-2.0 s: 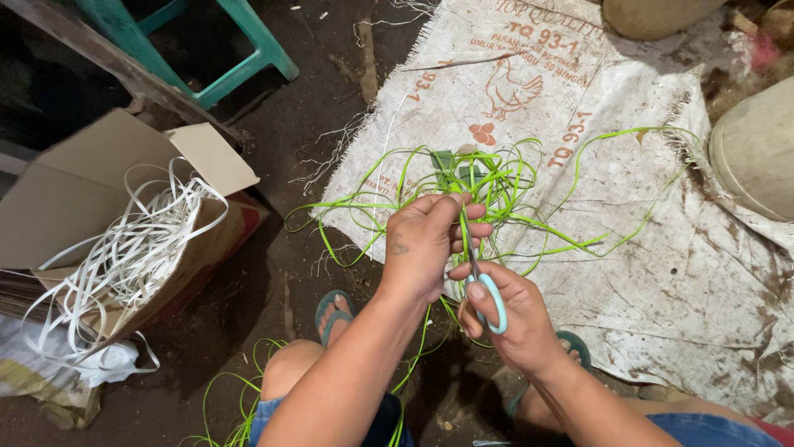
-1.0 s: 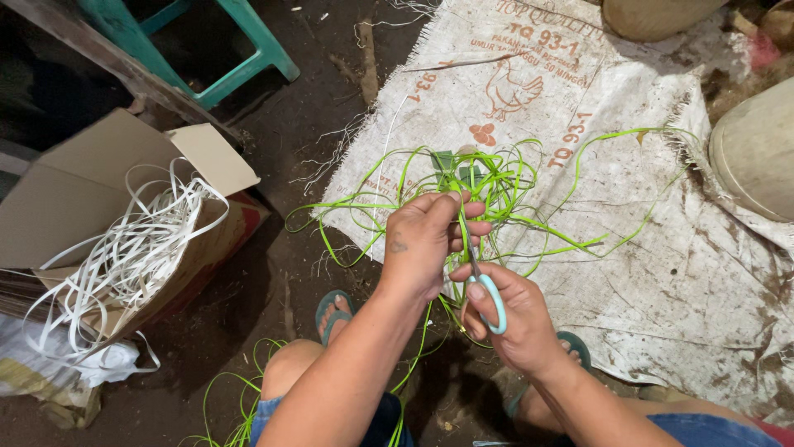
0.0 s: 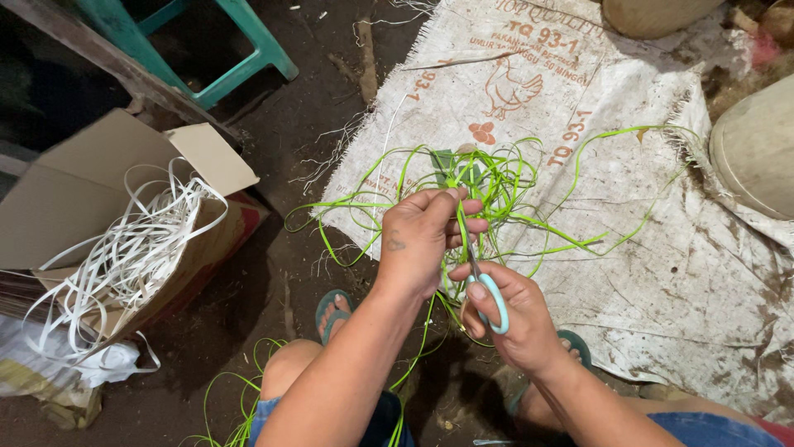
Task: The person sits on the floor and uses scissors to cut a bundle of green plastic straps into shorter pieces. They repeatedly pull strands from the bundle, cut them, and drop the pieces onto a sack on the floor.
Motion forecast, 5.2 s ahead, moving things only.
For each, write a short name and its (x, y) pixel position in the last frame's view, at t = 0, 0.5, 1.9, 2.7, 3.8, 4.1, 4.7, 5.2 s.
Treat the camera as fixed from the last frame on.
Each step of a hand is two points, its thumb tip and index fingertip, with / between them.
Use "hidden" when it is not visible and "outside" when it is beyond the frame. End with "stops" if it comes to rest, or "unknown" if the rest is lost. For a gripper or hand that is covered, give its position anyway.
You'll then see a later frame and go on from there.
left hand: (452, 193)/(467, 194) (453, 199)/(470, 201) (449, 192)/(465, 191) (448, 188)/(465, 192) (447, 182)/(463, 185) (455, 196)/(470, 199) (450, 196)/(467, 197) (440, 183)/(454, 184)

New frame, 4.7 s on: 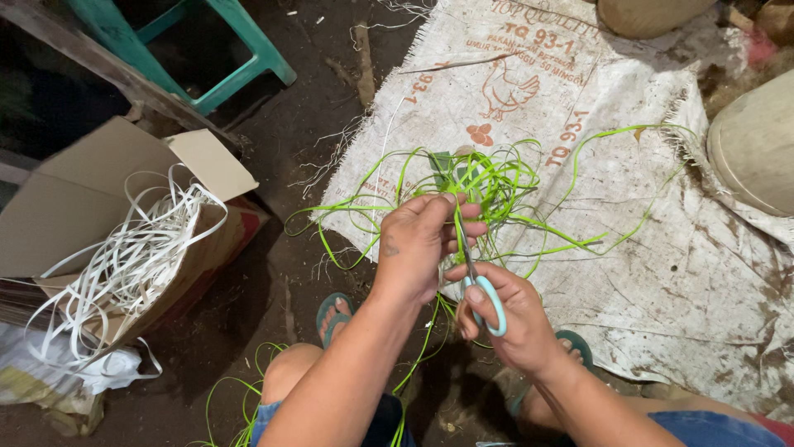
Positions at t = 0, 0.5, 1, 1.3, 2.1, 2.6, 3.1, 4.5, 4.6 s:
left hand: (448, 198)/(464, 199) (437, 185)/(452, 187) (442, 194)/(457, 195) (443, 193)/(458, 194) (448, 194)/(463, 195) stops

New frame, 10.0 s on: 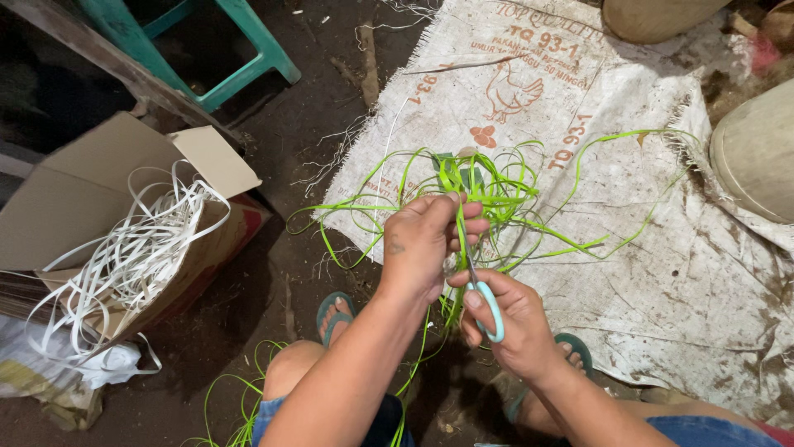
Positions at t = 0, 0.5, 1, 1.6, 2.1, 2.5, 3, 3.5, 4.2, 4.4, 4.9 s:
scissors with light blue handles: (475, 284) (479, 281) (477, 282) (476, 283) (549, 230) (702, 185) outside (572, 222) (765, 182) (684, 194) (663, 187)
bundle of green plastic straps: (476, 201) (477, 203) (477, 202) (477, 204) (492, 221) (530, 215) (554, 229) (508, 226) (524, 231) (536, 225) (507, 227)
left hand: (452, 197)/(466, 200) (455, 202)/(468, 206) (452, 196)/(464, 201) (453, 201)/(465, 206) (471, 258)/(479, 270) (440, 273)/(447, 273) (457, 266)/(461, 270) (529, 315)/(532, 293) (378, 277)/(379, 248) (474, 268)/(454, 230) (492, 238)/(486, 222)
right hand: (469, 295)/(451, 285) (471, 291)/(452, 281) (470, 292)/(452, 282) (469, 292)/(453, 282) (545, 231)/(529, 222) (724, 165)/(700, 163) outside (586, 206)/(570, 212) (790, 172)/(753, 174) (681, 211)/(649, 188) (624, 204)/(626, 182)

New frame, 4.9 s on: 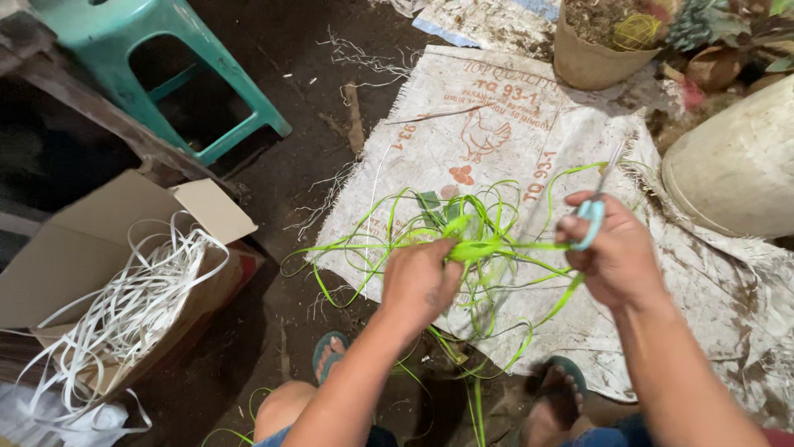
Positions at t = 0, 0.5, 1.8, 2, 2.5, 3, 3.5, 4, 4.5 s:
scissors with light blue handles: (594, 205) (544, 231) (523, 251) (580, 224) (660, 193) (548, 251) (580, 229) (578, 215) (588, 216)
bundle of green plastic straps: (471, 248) (472, 255) (484, 249) (494, 246) (476, 238) (487, 256) (475, 257) (470, 249) (470, 258)
left hand: (460, 259)/(454, 246) (456, 261)/(450, 222) (469, 300)/(442, 223) (456, 292)/(456, 239) (315, 224)/(313, 197) (501, 285)/(505, 259) (432, 263)/(456, 240) (425, 261)/(435, 207) (422, 258)/(440, 229)
right hand: (566, 221)/(566, 203) (518, 253)/(526, 226) (497, 258)/(515, 234) (551, 225)/(576, 211) (616, 200)/(633, 185) (525, 279)/(517, 244) (553, 260)/(547, 231) (559, 231)/(562, 211) (557, 238)/(556, 213)

